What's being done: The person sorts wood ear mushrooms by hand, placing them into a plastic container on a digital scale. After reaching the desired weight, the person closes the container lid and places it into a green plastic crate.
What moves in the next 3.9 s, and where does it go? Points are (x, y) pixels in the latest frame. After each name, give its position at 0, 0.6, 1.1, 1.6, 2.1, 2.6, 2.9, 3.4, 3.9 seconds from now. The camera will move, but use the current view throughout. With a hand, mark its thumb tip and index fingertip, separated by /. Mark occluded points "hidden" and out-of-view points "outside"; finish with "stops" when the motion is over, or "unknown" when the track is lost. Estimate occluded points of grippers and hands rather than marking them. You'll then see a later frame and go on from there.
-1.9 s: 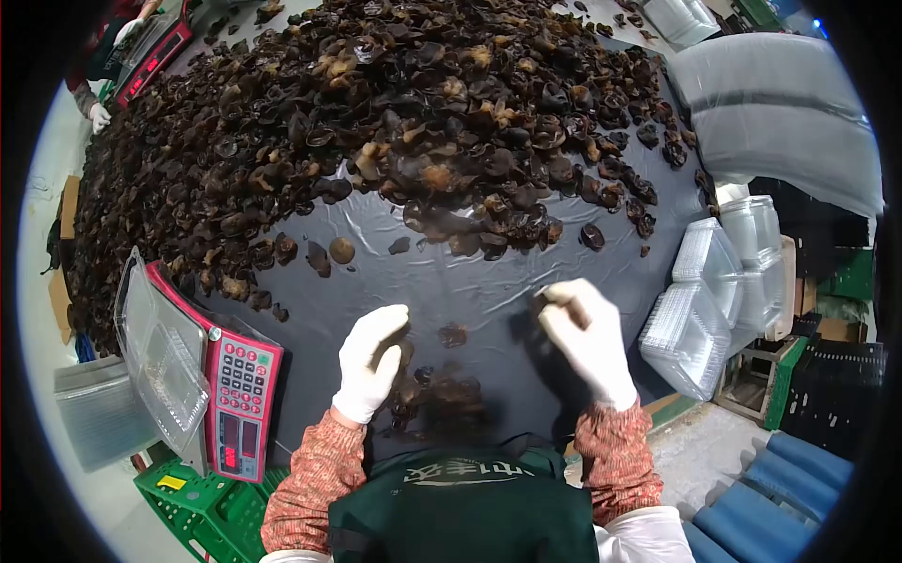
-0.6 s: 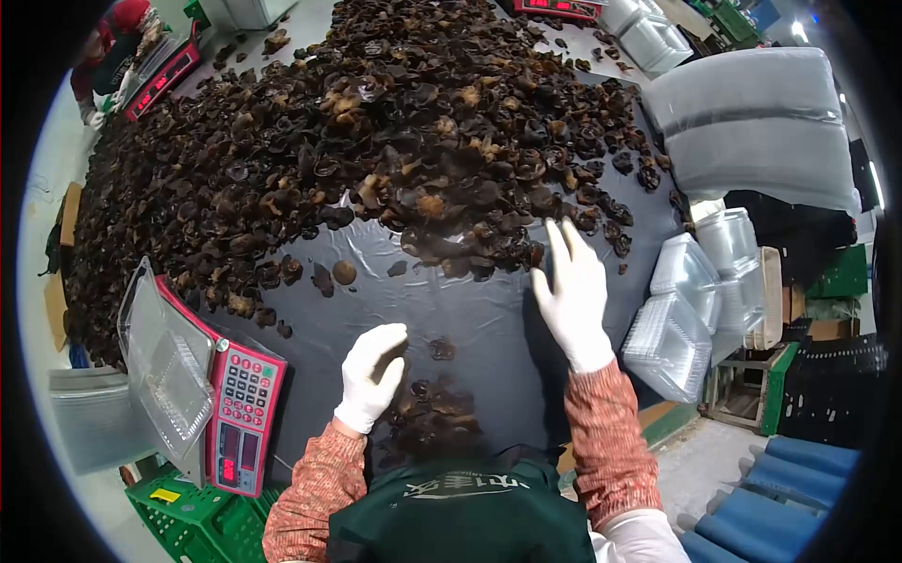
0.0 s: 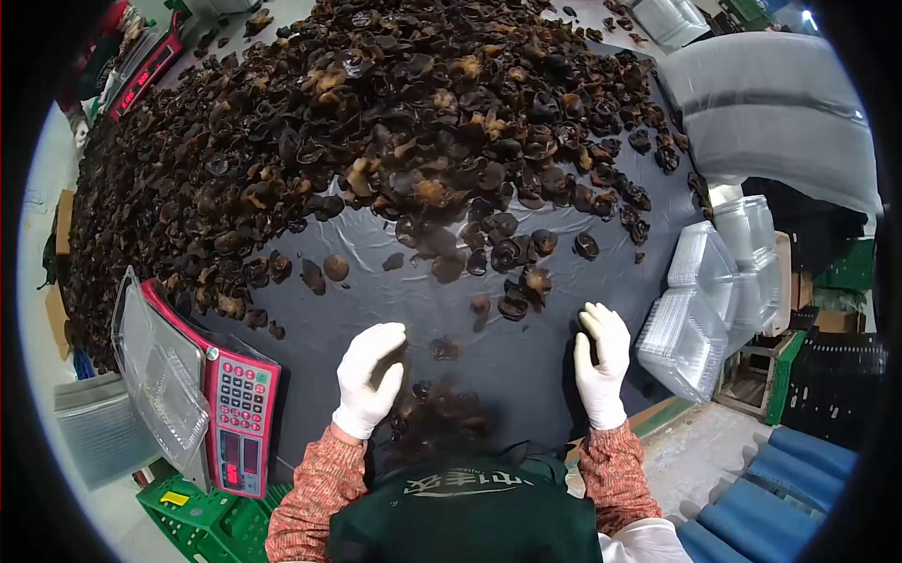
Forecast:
brown and orange wood ear mushroom: (536, 283) (566, 290) (570, 302) (574, 317) (580, 335) (580, 335) (580, 335) (580, 335) hidden
right hand: (582, 335)/(584, 316) (585, 295)/(586, 287) (539, 318)/(547, 315) (557, 322)/(565, 325) (475, 340)/(481, 337) (491, 333)/(497, 317) (517, 330)/(525, 305) (513, 313)/(510, 284) (571, 290)/(576, 283)

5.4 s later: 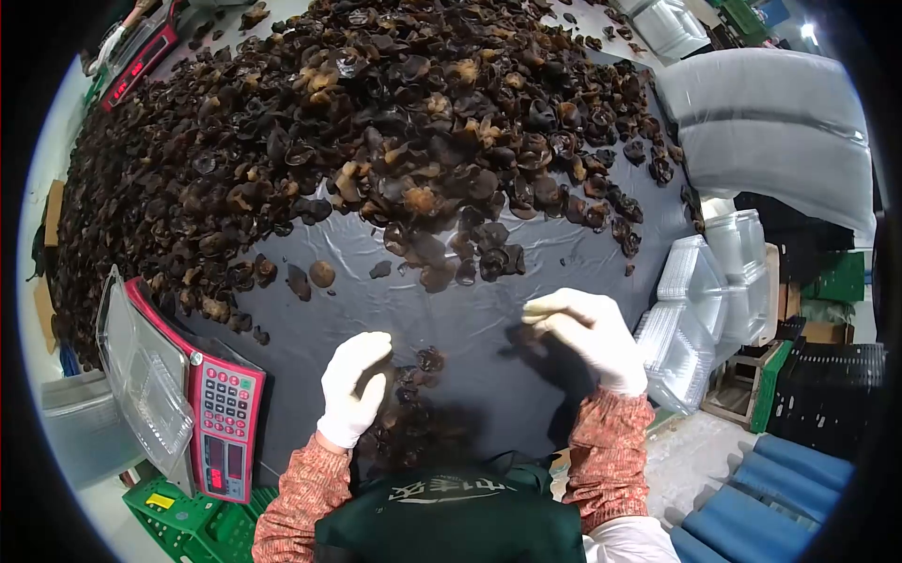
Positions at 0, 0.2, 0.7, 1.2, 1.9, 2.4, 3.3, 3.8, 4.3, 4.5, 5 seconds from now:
right hand: (543, 319)/(532, 312) (501, 276)/(518, 245) (474, 329)/(478, 288) (456, 286)/(463, 261) (434, 259)/(431, 237) (465, 251)/(465, 227) (529, 261)/(532, 262) (441, 321)/(438, 307) (454, 253)/(461, 248) (520, 252)/(521, 250) (461, 370)/(458, 348)

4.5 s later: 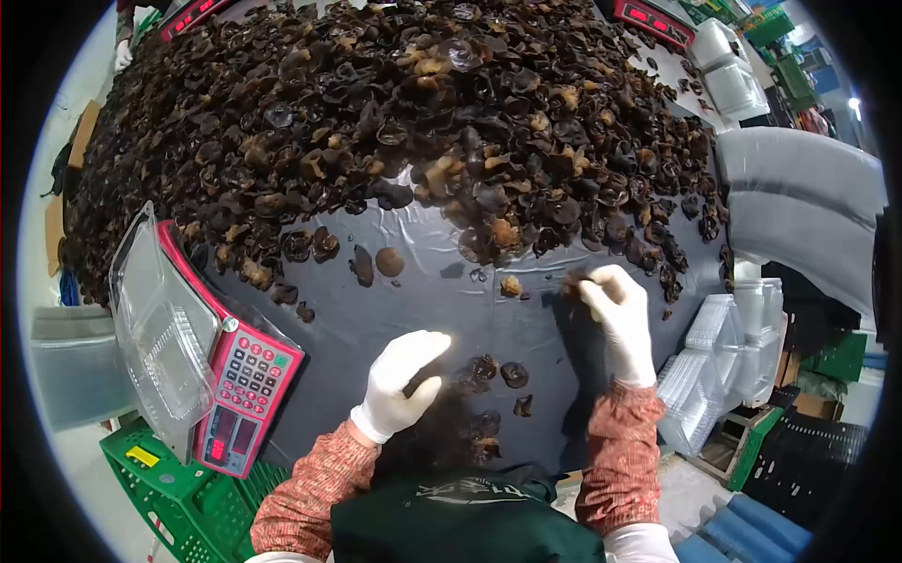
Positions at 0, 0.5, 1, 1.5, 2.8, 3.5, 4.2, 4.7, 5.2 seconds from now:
brown and orange wood ear mushroom: hidden hidden (595, 291) (608, 313) stops
small tan mushroom piece: (510, 286) (510, 286) (510, 286) (510, 286) (510, 286) (510, 286) (510, 286) (510, 286) (587, 319)
left hand: (427, 373)/(445, 340) (435, 377)/(444, 340) (435, 377)/(442, 341) (436, 378)/(428, 326) (409, 361)/(417, 324) (421, 367)/(420, 339) (432, 366)/(429, 328) (451, 378)/(463, 346) (444, 380)/(464, 355)
right hand: (592, 283)/(591, 280) (529, 385)/(525, 363) (587, 297)/(590, 281) (492, 262)/(504, 259) (432, 437)/(408, 409) (320, 258)/(318, 244) (450, 327)/(440, 304) (406, 296)/(391, 277) (592, 333)/(598, 320)

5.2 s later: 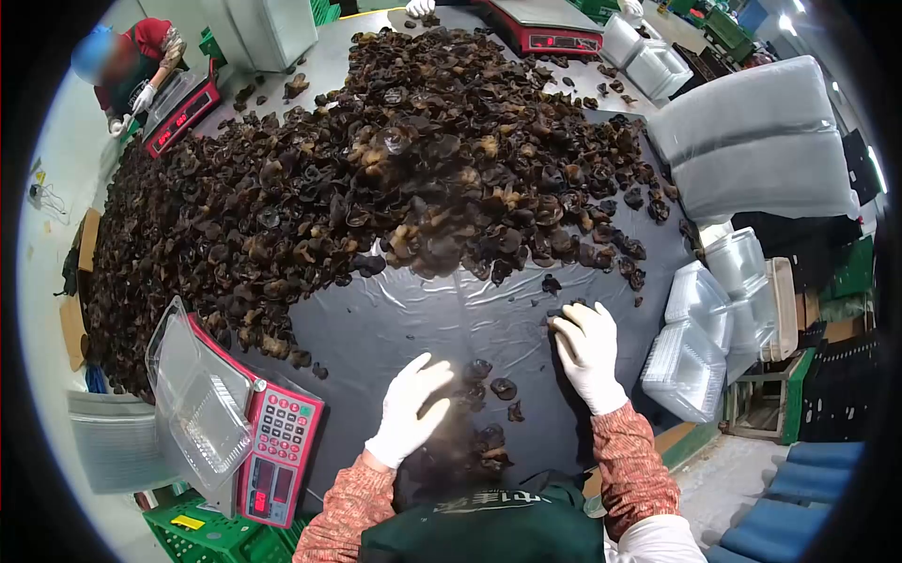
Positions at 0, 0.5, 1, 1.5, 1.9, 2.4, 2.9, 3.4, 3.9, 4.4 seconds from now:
left hand: (441, 402)/(450, 376) (470, 406)/(476, 392) (407, 397)/(414, 380) (415, 400)/(420, 381) stops
right hand: (560, 334)/(558, 320) (567, 288)/(573, 285) (553, 345)/(595, 291) (535, 356)/(533, 341) (562, 387)/(566, 373) (563, 382)/(566, 364) stops

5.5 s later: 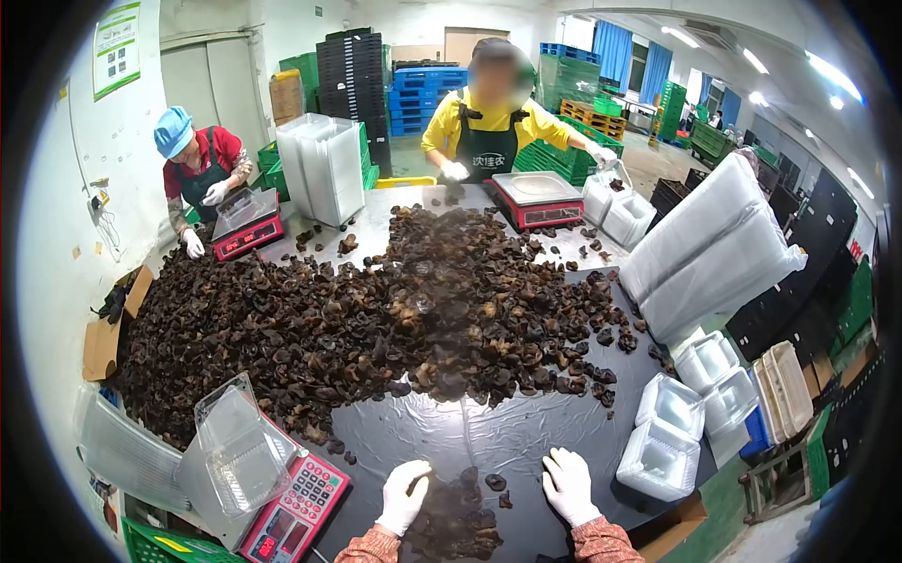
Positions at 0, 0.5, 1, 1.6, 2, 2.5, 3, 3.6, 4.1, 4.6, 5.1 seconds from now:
left hand: (426, 480)/(428, 470) (424, 479)/(428, 470) (426, 479)/(428, 470) (421, 477)/(428, 469) (421, 476)/(429, 469) (422, 478)/(429, 470) (424, 479)/(429, 470) (426, 480)/(428, 471) (421, 478)/(428, 470) (415, 473)/(419, 458) (399, 553)/(380, 510)
right hand: (545, 476)/(546, 461) (545, 475)/(547, 461) (545, 475)/(547, 460) (565, 491)/(563, 478) (595, 519)/(596, 510) (634, 531)/(636, 526) (509, 494)/(513, 466) (586, 505)/(602, 480) (618, 522)/(638, 500) (597, 513)/(600, 498) (514, 485)/(512, 467)

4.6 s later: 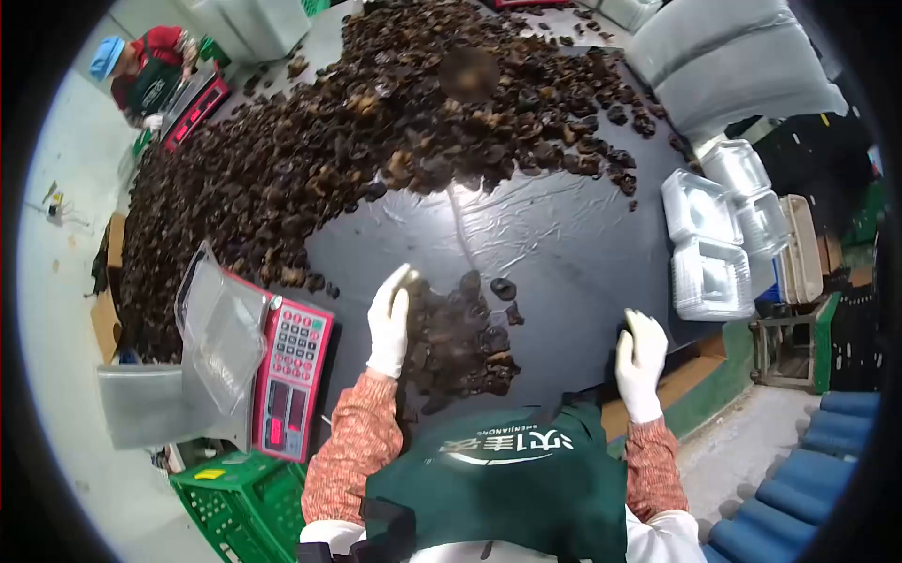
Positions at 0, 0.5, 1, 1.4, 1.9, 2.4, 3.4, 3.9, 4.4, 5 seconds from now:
small heap of wood ear mushrooms: (457, 342) (457, 342) (453, 339) (444, 328) (455, 330) (438, 321) (475, 318) (433, 344) (445, 346) (445, 346)
left hand: (403, 293)/(405, 272) (403, 402)/(371, 351) (452, 393)/(409, 326) (412, 350)/(408, 334) (422, 393)/(372, 338) (425, 392)/(374, 338) (417, 349)/(418, 337) (386, 367)/(370, 338) stops
right hand: (627, 334)/(630, 314) (525, 294)/(521, 269) (495, 392)/(487, 331) (478, 343)/(462, 327) (517, 351)/(515, 309) (470, 307)/(458, 285) (524, 321)/(532, 281) (467, 356)/(449, 332) (506, 296)/(501, 275) (531, 251)/(531, 228)

